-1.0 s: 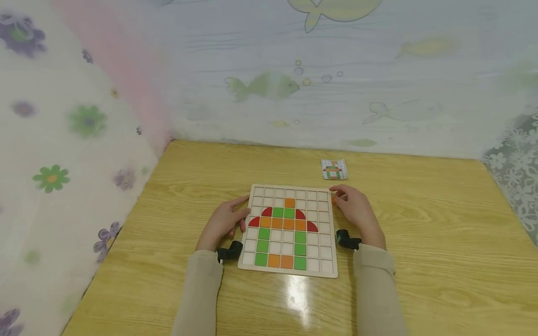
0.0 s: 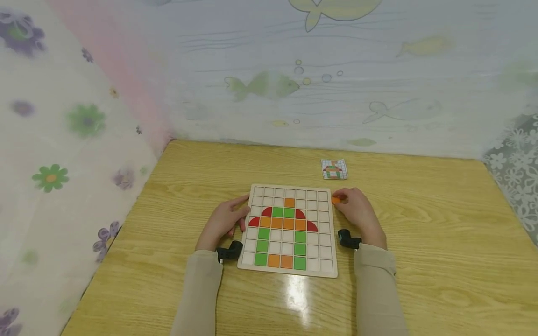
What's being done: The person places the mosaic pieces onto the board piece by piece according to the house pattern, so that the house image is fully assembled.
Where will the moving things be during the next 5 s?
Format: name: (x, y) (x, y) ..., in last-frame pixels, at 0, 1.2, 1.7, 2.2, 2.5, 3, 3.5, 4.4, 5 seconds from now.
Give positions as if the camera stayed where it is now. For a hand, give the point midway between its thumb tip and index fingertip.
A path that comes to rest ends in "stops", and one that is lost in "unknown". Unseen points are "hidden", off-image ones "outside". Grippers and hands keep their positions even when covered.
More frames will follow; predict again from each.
orange round mosaic piece: (335, 200) (334, 197) (329, 192) (313, 187) (300, 188) (292, 191) stops
right hand: (332, 200) (328, 195) (323, 191) (308, 186) (298, 187) (290, 190) (289, 190) (288, 190) (297, 190)

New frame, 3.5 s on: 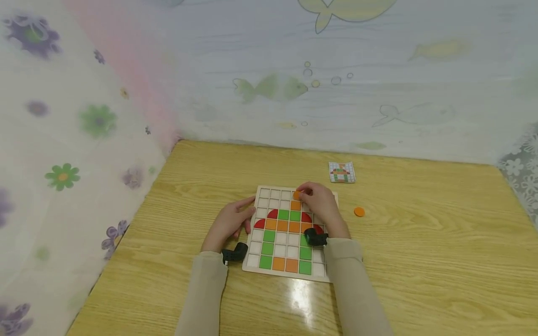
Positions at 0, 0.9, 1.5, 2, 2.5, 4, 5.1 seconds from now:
right hand: (296, 192) (295, 193) (303, 193) (318, 200) (339, 204) (356, 210) (355, 210)

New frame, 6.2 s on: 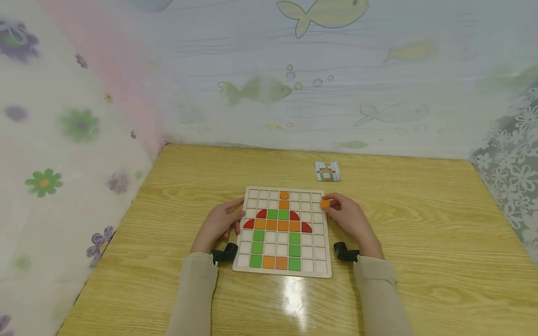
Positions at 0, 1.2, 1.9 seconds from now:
orange round mosaic piece: (325, 203) (300, 195) (297, 194)
right hand: (320, 203) (297, 196) (293, 195)

